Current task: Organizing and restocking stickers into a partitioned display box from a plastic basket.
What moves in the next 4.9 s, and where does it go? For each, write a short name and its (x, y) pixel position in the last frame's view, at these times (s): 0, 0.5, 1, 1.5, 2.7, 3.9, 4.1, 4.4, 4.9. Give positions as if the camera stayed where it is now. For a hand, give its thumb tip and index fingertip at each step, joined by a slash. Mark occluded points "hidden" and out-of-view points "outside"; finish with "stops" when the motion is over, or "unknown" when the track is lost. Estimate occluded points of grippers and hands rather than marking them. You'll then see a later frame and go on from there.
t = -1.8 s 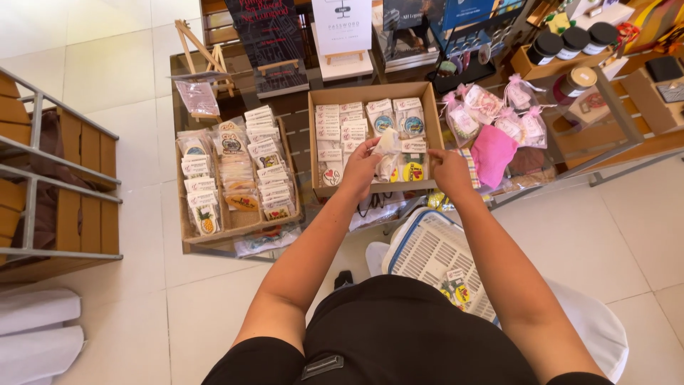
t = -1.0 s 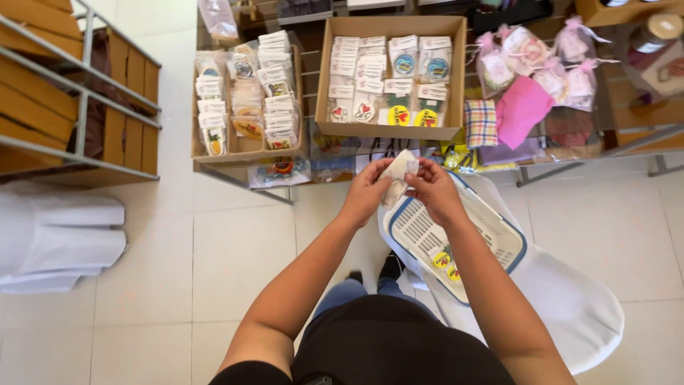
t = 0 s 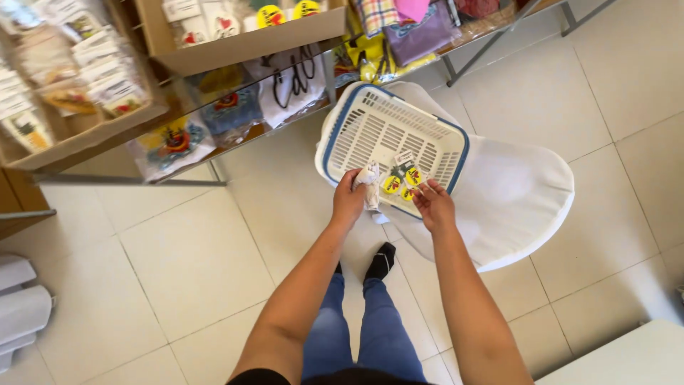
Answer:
white wiping cloth: (370, 184) (381, 169) (374, 167) (367, 186) (185, 256) (167, 237) (182, 227) (144, 201) (157, 189)
yellow round sticker packet: (409, 171) (409, 171) (399, 172) (399, 166) (239, 266) (197, 206) (198, 175) (221, 151) (151, 143)
left hand: (363, 187)/(363, 171) (377, 173)/(372, 163) (368, 171)/(367, 161) (362, 184)/(359, 170) (174, 272)/(177, 255) (157, 243)/(163, 237) (175, 239)/(190, 235) (143, 212)/(138, 193) (155, 200)/(136, 177)
right hand: (426, 188)/(431, 182) (409, 176)/(415, 172) (400, 172)/(407, 169) (410, 159)/(412, 159) (259, 223)/(262, 221) (232, 194)/(227, 174) (236, 165)/(229, 152) (249, 134)/(241, 124) (182, 158)/(194, 118)

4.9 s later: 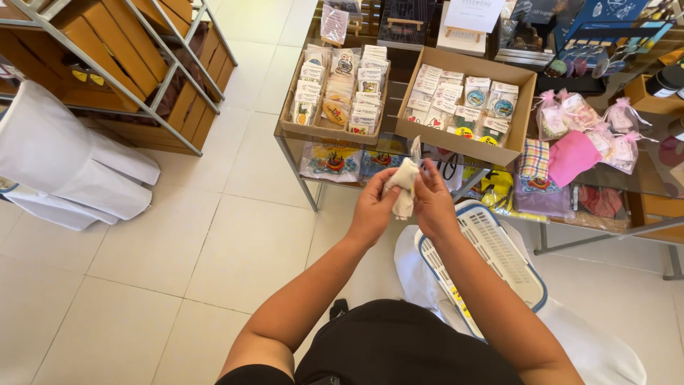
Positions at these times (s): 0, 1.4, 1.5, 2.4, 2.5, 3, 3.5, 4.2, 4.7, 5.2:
white wiping cloth: (404, 184) (475, 194) (484, 201) (488, 145) (488, 137) (485, 118) (478, 90) (458, 80) (455, 74) (452, 73)
yellow round sticker packet: (416, 158) (473, 174) (496, 174) (517, 155) (524, 145) (513, 148) (520, 131) stops
left hand: (398, 189)/(398, 170) (460, 204)/(479, 203) (466, 207)/(484, 210) (481, 149)/(491, 126) (480, 141)/(490, 120) (474, 124)/(487, 105) (467, 96)/(477, 77) (447, 91)/(459, 70) (442, 83)/(455, 65) (439, 83)/(453, 66)
right hand: (414, 176)/(428, 160) (491, 178)/(468, 176) (515, 173)/(500, 177) (518, 174)/(522, 162) (524, 165)/(531, 153) (519, 171)/(519, 160) (496, 154)/(491, 151) (466, 135)/(461, 123) (465, 128)/(455, 120) (477, 116)/(479, 108)

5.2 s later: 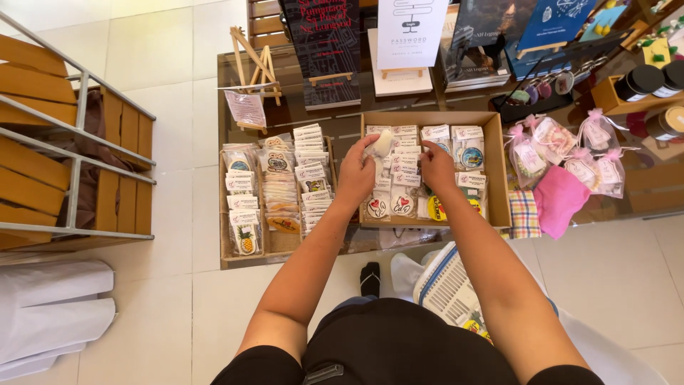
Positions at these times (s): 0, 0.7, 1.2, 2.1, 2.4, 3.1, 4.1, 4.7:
white wiping cloth: (381, 147) (377, 147) (387, 134) (387, 134) (431, 173) (491, 321) (446, 327) (433, 310)
yellow round sticker packet: hidden hidden hidden hidden hidden hidden (457, 316) (440, 306)
left hand: (369, 161)/(380, 137) (364, 164)/(374, 139) (375, 148)/(385, 123) (377, 149)/(387, 123) (415, 188)/(428, 161) (482, 343)/(488, 317) (435, 334)/(444, 313) (426, 315)/(431, 296)
right hand: (422, 157)/(422, 144) (414, 149)/(417, 147) (416, 138)/(417, 136) (436, 124)/(435, 116) (466, 162)/(465, 147) (478, 312)/(486, 296) (468, 330)/(470, 327) (438, 307)/(454, 304)

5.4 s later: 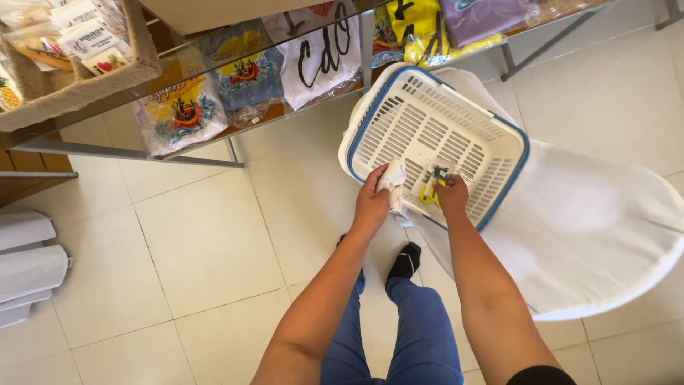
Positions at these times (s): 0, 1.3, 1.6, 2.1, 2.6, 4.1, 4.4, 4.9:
white wiping cloth: (393, 181) (500, 267) (536, 310) (345, 178) (223, 98) outside outside outside
yellow round sticker packet: (433, 184) (473, 243) (468, 193) (377, 197) (297, 171) outside outside outside
left hand: (385, 192)/(388, 164) (474, 295)/(505, 262) (517, 325)/(542, 316) (303, 207)/(349, 191) (212, 108)/(209, 70) outside outside outside
right hand: (434, 183)/(446, 181) (510, 205)/(481, 197) (515, 183)/(485, 173) (391, 179)/(384, 155) (320, 167)/(310, 144) outside outside outside

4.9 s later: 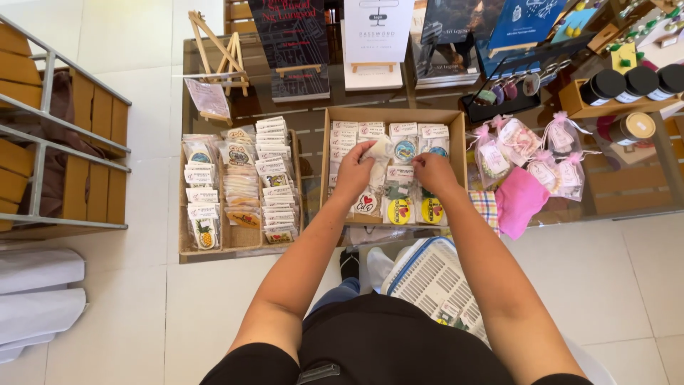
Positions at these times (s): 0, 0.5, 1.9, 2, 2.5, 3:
white wiping cloth: (379, 153) (379, 154) (376, 155) (377, 154) (378, 160) (380, 176)
yellow round sticker packet: (399, 197) (397, 198) (398, 182) (398, 181) (401, 181) (399, 188)
left hand: (372, 163)/(378, 143) (370, 162)/(377, 142) (368, 164)/(373, 143) (369, 163)/(375, 143) (369, 170)/(376, 149) (372, 182)/(377, 162)
right hand: (413, 166)/(413, 165) (410, 173)/(408, 168) (413, 154)/(413, 150) (415, 154)/(413, 148) (414, 165)/(414, 154) (433, 167)/(437, 148)

